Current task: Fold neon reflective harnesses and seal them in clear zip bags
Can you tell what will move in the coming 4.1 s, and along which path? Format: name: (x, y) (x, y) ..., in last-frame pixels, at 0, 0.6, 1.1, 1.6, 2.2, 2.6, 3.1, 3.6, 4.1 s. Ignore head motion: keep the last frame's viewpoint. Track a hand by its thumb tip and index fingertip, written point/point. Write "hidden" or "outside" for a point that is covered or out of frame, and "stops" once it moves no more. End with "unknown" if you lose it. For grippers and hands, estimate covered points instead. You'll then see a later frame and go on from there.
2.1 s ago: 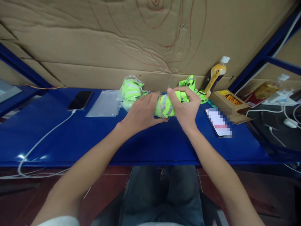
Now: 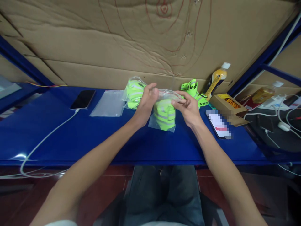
clear zip bag with folded neon harness: (164, 112) (162, 111) (163, 114) (162, 115) (162, 117) (163, 118) (162, 118) (161, 119) (159, 118)
left hand: (161, 90)/(161, 89) (162, 93)/(161, 99) (161, 93)/(159, 101) (162, 95)/(160, 98) (165, 97)/(162, 98) (165, 97)/(163, 101) (168, 100)/(164, 102) (167, 100)/(163, 101) (166, 100)/(161, 100)
right hand: (169, 104)/(172, 96) (175, 98)/(174, 98) (178, 97)/(176, 99) (172, 101)/(172, 101) (170, 101)/(171, 102) (169, 101)/(170, 101) (169, 101)/(170, 103) (170, 101)/(168, 103) (173, 99)/(169, 107)

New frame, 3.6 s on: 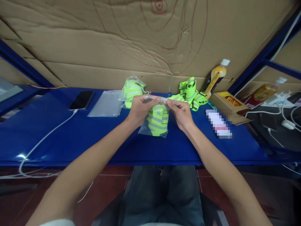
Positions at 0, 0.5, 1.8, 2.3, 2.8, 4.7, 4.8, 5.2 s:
clear zip bag with folded neon harness: (157, 118) (155, 117) (153, 104) (159, 105) hidden hidden hidden hidden
neon reflective harness with black buckle: (188, 91) (188, 91) (188, 91) (188, 91) (188, 91) (148, 54) (142, 52) (141, 62)
left hand: (163, 98)/(160, 100) (162, 99)/(157, 99) (158, 94)/(155, 95) (163, 103)/(160, 98) (140, 85)/(136, 76) (132, 30)/(154, 39) (128, 28)/(152, 35) (137, 35)/(153, 51)
right hand: (166, 100)/(165, 102) (169, 98)/(166, 106) (151, 115)/(156, 108) (159, 106)/(159, 104) unknown

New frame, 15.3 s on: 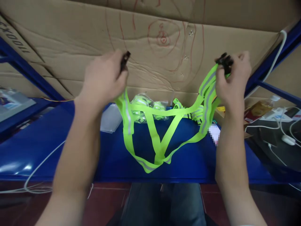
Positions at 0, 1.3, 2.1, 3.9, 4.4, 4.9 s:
neon reflective harness with black buckle: (162, 129) (157, 130) (158, 123) (159, 122) (159, 114) (163, 113)
left hand: (127, 68)/(131, 60) (162, 94)/(170, 73) (168, 84)/(166, 84) (168, 82)/(165, 100) (164, 102)/(162, 88) (165, 85)/(163, 94)
right hand: (220, 68)/(214, 60) (168, 94)/(173, 94) (171, 89)/(164, 82) (171, 97)/(174, 100) (167, 105)/(164, 87) (174, 93)/(168, 90)

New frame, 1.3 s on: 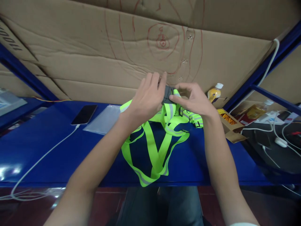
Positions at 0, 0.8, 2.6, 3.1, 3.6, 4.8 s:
neon reflective harness with black buckle: (155, 133) (156, 127) (157, 125) (158, 117) (162, 116) (162, 110)
left hand: (161, 97)/(169, 76) (167, 89)/(165, 87) (167, 85)/(163, 104) (163, 105)/(161, 91) (164, 89)/(161, 97) (166, 108)/(160, 102)
right hand: (167, 98)/(172, 98) (170, 93)/(163, 86) (170, 101)/(173, 103) (166, 109)/(163, 91) (173, 96)/(167, 93) (166, 111)/(162, 99)

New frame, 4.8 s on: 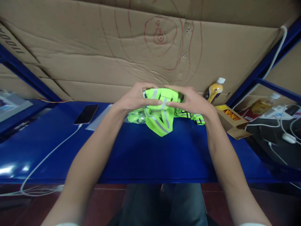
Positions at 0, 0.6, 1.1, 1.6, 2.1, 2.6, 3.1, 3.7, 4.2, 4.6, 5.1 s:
neon reflective harness with black buckle: (161, 107) (158, 109) (159, 111) (161, 109) (157, 101) (164, 113) (159, 130) (170, 129) (171, 126) (172, 126) (164, 119)
left hand: (165, 104)/(159, 98) (160, 89)/(156, 101) (159, 112)/(163, 107) (164, 97)/(158, 104) (161, 106)/(158, 97) (168, 112)/(165, 105) (168, 135)/(166, 128) (170, 135)/(170, 127) (178, 133)/(169, 118) (178, 128)/(171, 116) (170, 122)/(164, 110)
right hand: (165, 107)/(161, 95) (164, 101)/(161, 98) (161, 117)/(163, 111) (166, 114)/(177, 112) (160, 115)/(154, 90) (163, 122)/(164, 117) (169, 131)/(159, 119) (168, 141)/(168, 135) (178, 111)/(168, 126) unknown

